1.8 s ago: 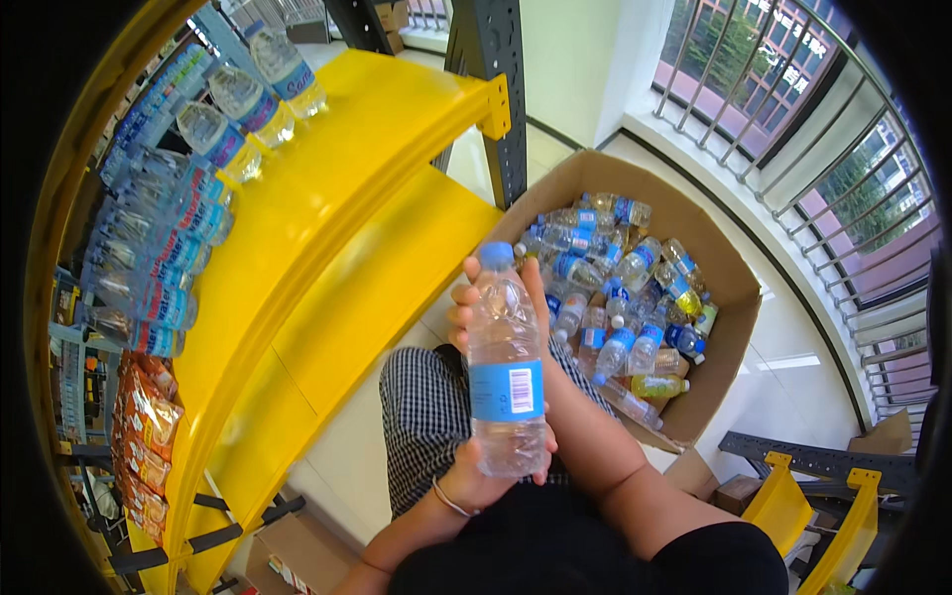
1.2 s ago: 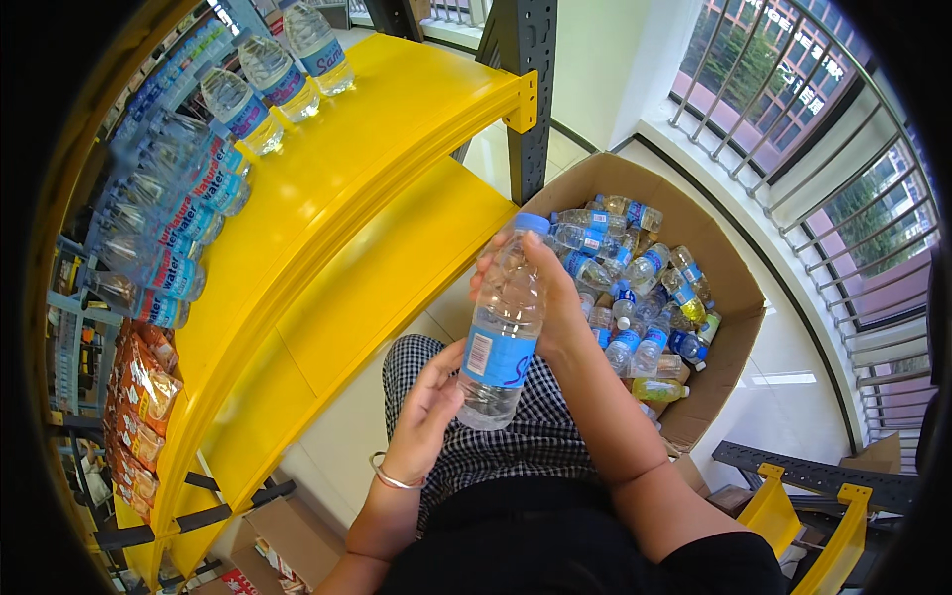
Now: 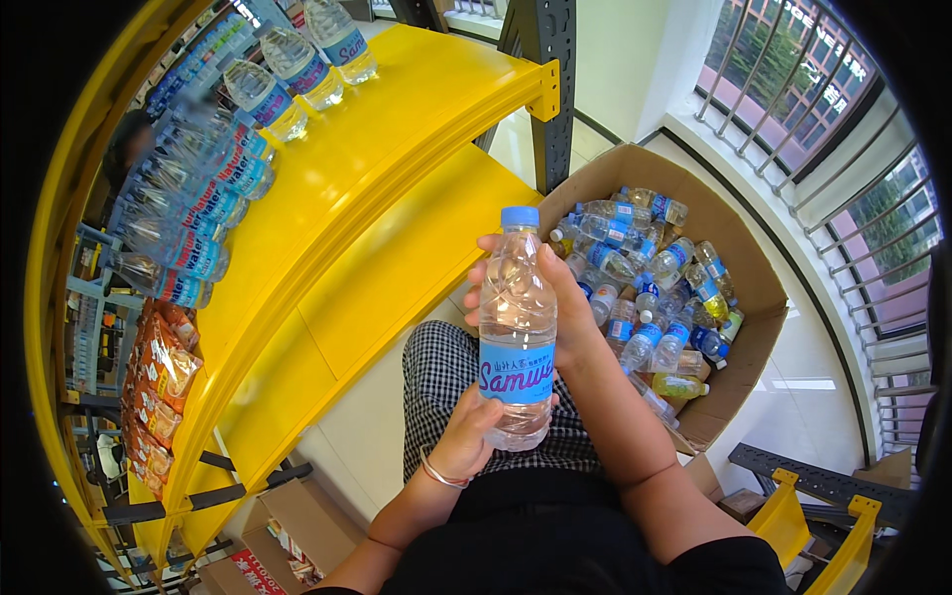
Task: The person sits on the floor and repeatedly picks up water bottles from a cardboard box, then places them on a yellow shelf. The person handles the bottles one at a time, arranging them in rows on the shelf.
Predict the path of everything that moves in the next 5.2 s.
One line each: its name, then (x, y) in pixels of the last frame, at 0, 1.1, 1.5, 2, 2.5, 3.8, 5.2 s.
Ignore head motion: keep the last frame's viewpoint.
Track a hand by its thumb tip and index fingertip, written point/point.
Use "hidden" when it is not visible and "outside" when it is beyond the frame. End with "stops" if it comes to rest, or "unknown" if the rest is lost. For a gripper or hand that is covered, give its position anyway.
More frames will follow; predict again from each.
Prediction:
clear water bottle with blue Samwell label: (518, 336) (485, 337) (497, 291) (436, 250) (367, 133) (394, 18) (380, 12)
left hand: (497, 399)/(536, 368) (420, 397)/(529, 364) (442, 354)/(462, 318) (464, 321)/(443, 275) (395, 205)/(417, 176) (410, 63)/(383, 50) (417, 58)/(382, 55)
right hand: (550, 244)/(482, 242) (513, 251)/(445, 239) (492, 214)/(469, 202) (453, 194)/(455, 161) (414, 232)/(422, 144) (412, 65)/(424, 28) (399, 60)/(411, 22)

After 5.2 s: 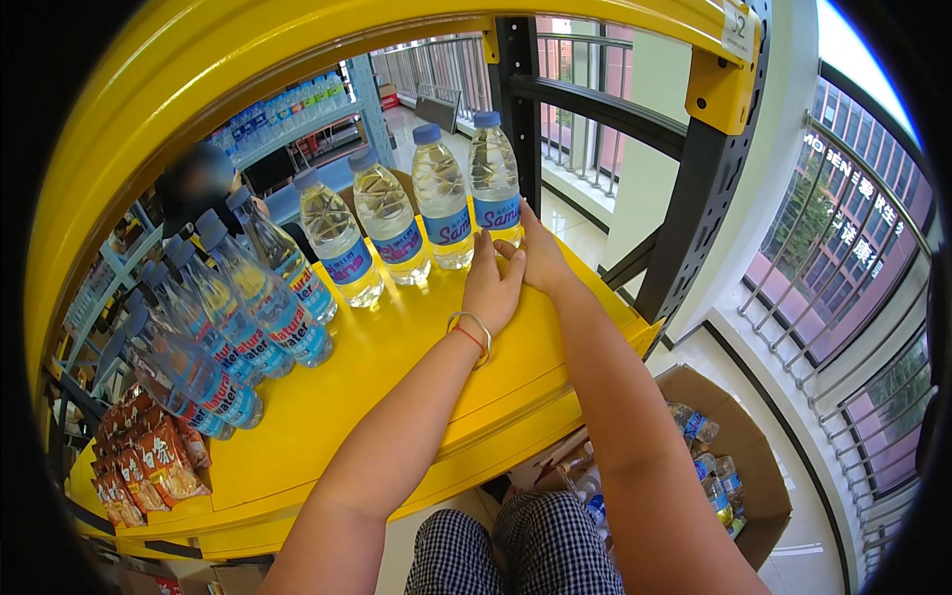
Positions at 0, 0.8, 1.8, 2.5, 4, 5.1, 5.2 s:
clear water bottle with blue and magenta label: (658, 486) (658, 486) (658, 486) (658, 486) (650, 454) outside outside
left hand: (520, 254)/(479, 229) (519, 256)/(481, 230) (503, 256)/(474, 240) (572, 528)/(585, 521) (629, 488)/(627, 464) outside outside
right hand: (498, 245)/(519, 198) (500, 243)/(521, 195) (493, 251)/(534, 207) (635, 560)/(638, 552) (633, 466)/(644, 442) (614, 530)/(557, 520) (614, 530)/(558, 522)

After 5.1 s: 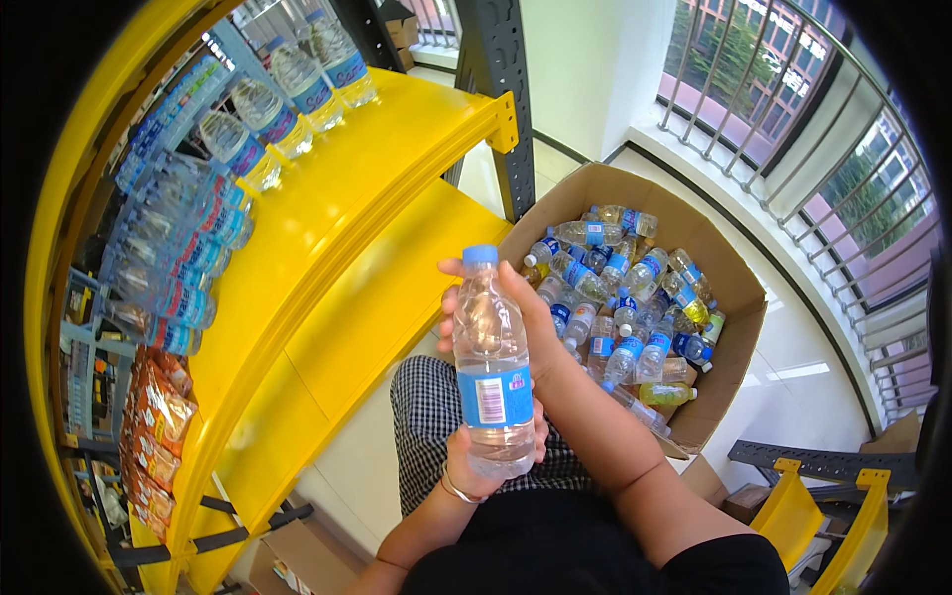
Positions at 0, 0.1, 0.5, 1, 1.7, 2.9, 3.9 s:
clear water bottle with blue and magenta label: (494, 369) (492, 368) (497, 356) (470, 356) (467, 372) (337, 317) (270, 188)
left hand: (454, 428)/(532, 390) (451, 427)/(533, 386) (469, 398)/(475, 364) (485, 404)/(486, 372) (428, 410)/(507, 390) (389, 366)/(383, 326) (304, 220)/(280, 200)
right hand: (506, 262)/(446, 267) (505, 261)/(447, 267) (482, 265)/(464, 264) (479, 270)/(457, 262) (473, 287)/(438, 290) (367, 328)/(376, 244) (305, 243)/(296, 194)

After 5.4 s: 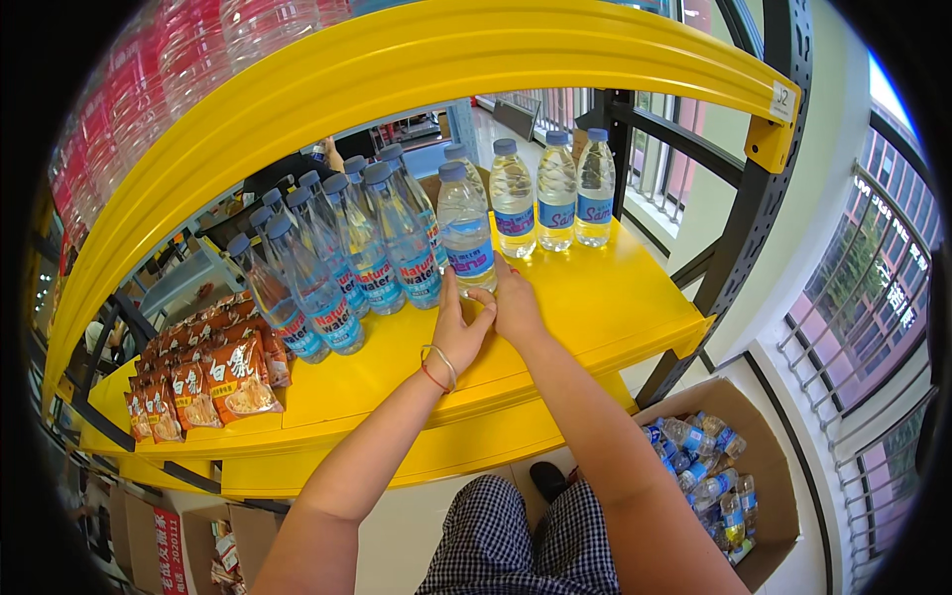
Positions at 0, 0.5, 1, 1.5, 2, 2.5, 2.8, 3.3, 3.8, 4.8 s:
clear water bottle with blue Samwell label: (665, 473) (665, 473) (665, 473) (665, 473) (665, 473) (665, 473) (660, 474) (655, 477) (674, 491) (591, 544)
left hand: (492, 305)/(450, 270) (491, 305)/(449, 266) (491, 306)/(452, 268) (474, 295)/(453, 253) (595, 427)/(598, 386) (643, 472)/(645, 448) (645, 464)/(636, 448) (648, 458)/(639, 450) (640, 464)/(645, 469) (553, 561)/(573, 548)
right hand: (473, 291)/(497, 254) (472, 291)/(497, 255) (472, 290)/(497, 254) (519, 379)/(537, 342) (642, 573)/(647, 567) (653, 521)/(643, 520) (667, 500)/(645, 507) (670, 503)/(652, 503) (710, 502)/(694, 495) (622, 479)/(593, 476)

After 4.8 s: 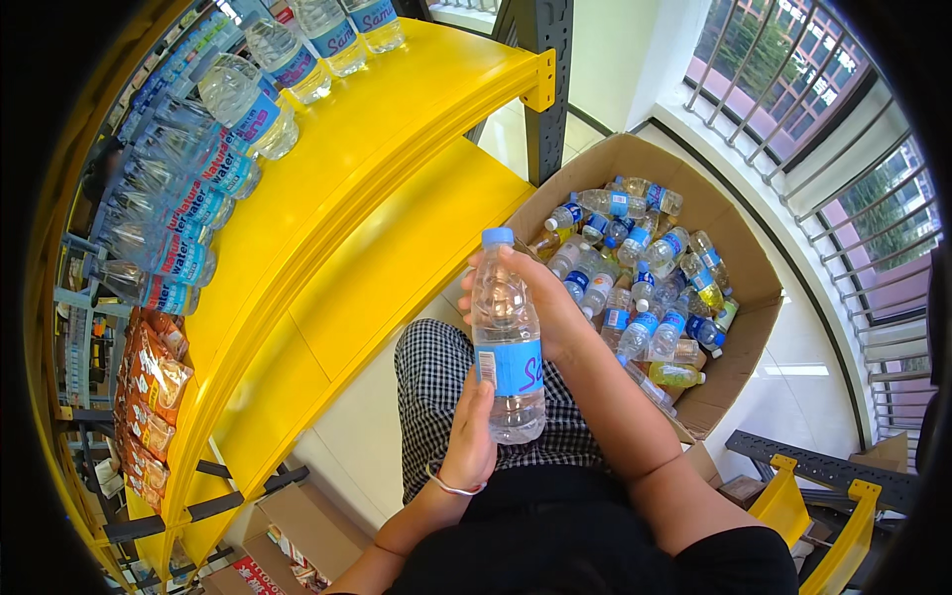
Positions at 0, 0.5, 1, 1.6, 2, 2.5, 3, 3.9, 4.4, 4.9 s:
clear water bottle with blue Samwell label: (507, 342) (511, 327) (519, 360) (525, 328) (509, 319) (512, 345) (522, 324) (372, 278) (287, 113) (299, 95)
left hand: (481, 379)/(504, 356) (526, 390)/(495, 342) (457, 419)/(545, 386) (498, 380)/(500, 341) (531, 389)/(484, 336) (440, 400)/(540, 362) (466, 377)/(486, 341) (408, 338)/(432, 289) (355, 175)/(322, 135) (339, 145)/(311, 125)
right hand: (506, 250)/(476, 262) (494, 249)/(487, 248) (546, 247)/(474, 256) (500, 259)/(498, 244) (503, 256)/(496, 243) (525, 242)/(463, 253) (524, 235)/(490, 241) (433, 362)/(440, 257) (351, 186)/(340, 98) (341, 148)/(340, 89)

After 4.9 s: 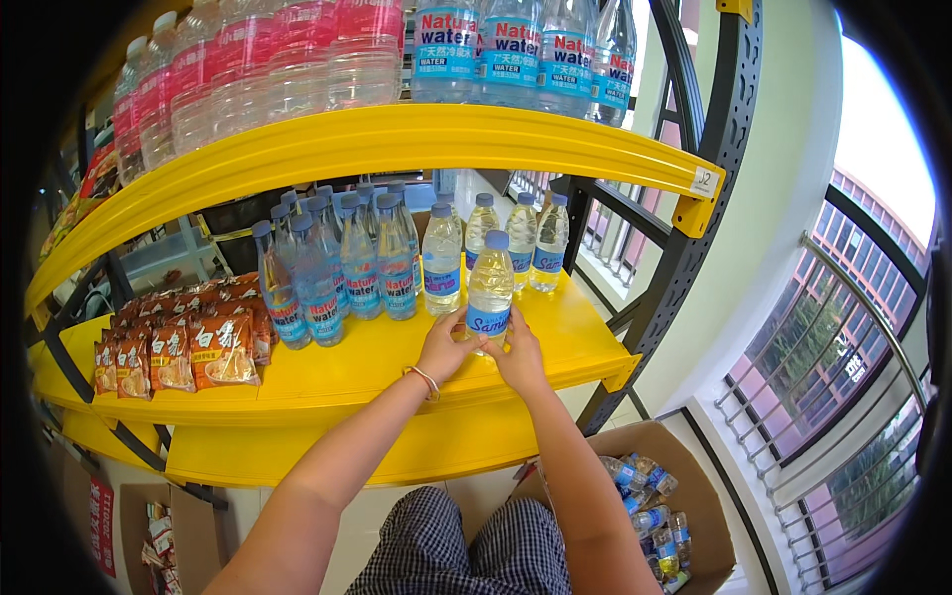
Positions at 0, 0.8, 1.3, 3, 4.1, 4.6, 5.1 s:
clear water bottle with blue Samwell label: (489, 295) (487, 263) (486, 261) (503, 279) hidden hidden hidden
clear water bottle with blue Samwell label: (597, 575) (597, 575) (597, 575) (597, 575) (590, 576) (583, 590) (617, 553)
left hand: (480, 339)/(468, 307) (477, 334)/(462, 296) (475, 340)/(466, 299) (520, 351)/(536, 333) (576, 576)/(575, 568) (589, 575)/(572, 570) (607, 519)/(602, 526)
right hand: (482, 343)/(506, 303) (475, 314)/(503, 281) (476, 308)/(500, 274) (570, 585)/(574, 583) (559, 584)/(561, 594) outside (625, 585)/(637, 571)

